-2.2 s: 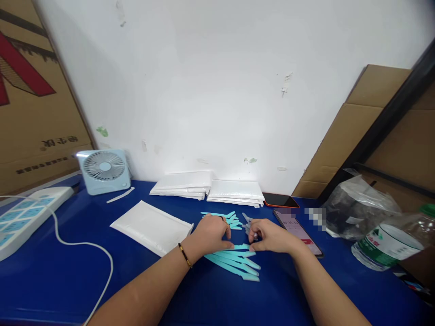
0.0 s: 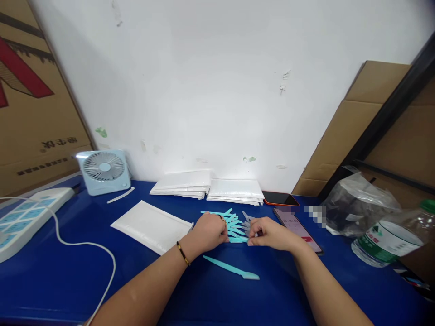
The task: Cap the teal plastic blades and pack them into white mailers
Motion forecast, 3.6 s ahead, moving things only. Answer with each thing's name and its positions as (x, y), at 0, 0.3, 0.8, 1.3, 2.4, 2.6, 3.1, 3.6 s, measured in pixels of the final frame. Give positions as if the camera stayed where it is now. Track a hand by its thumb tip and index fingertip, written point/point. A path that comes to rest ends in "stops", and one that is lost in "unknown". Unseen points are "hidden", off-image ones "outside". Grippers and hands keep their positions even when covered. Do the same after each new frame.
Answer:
teal plastic blade: (232, 269) (232, 269) (232, 235) hidden hidden hidden hidden hidden
teal plastic blade: hidden hidden hidden hidden (225, 222) (233, 228) (247, 202) (228, 215)
pile of teal plastic blades: (230, 225) (230, 225) (230, 225) (230, 225) (230, 225) (230, 225) (234, 228) (233, 248)
clear plastic blade cap: hidden hidden hidden hidden (250, 215) (244, 230) (259, 209) (240, 219)
left hand: (227, 239)/(224, 238) (228, 237)/(223, 227) (229, 239)/(227, 239) (225, 225)/(222, 226) (228, 223)/(227, 226) (231, 230)/(230, 232) (236, 239)/(235, 221) (231, 233)/(234, 233)
right hand: (249, 244)/(252, 243) (252, 224)/(254, 225) (251, 237)/(249, 237) (254, 221)/(251, 222) (253, 228)/(251, 227) (249, 233)/(247, 232) (261, 211)/(260, 211) (254, 216)/(253, 216)

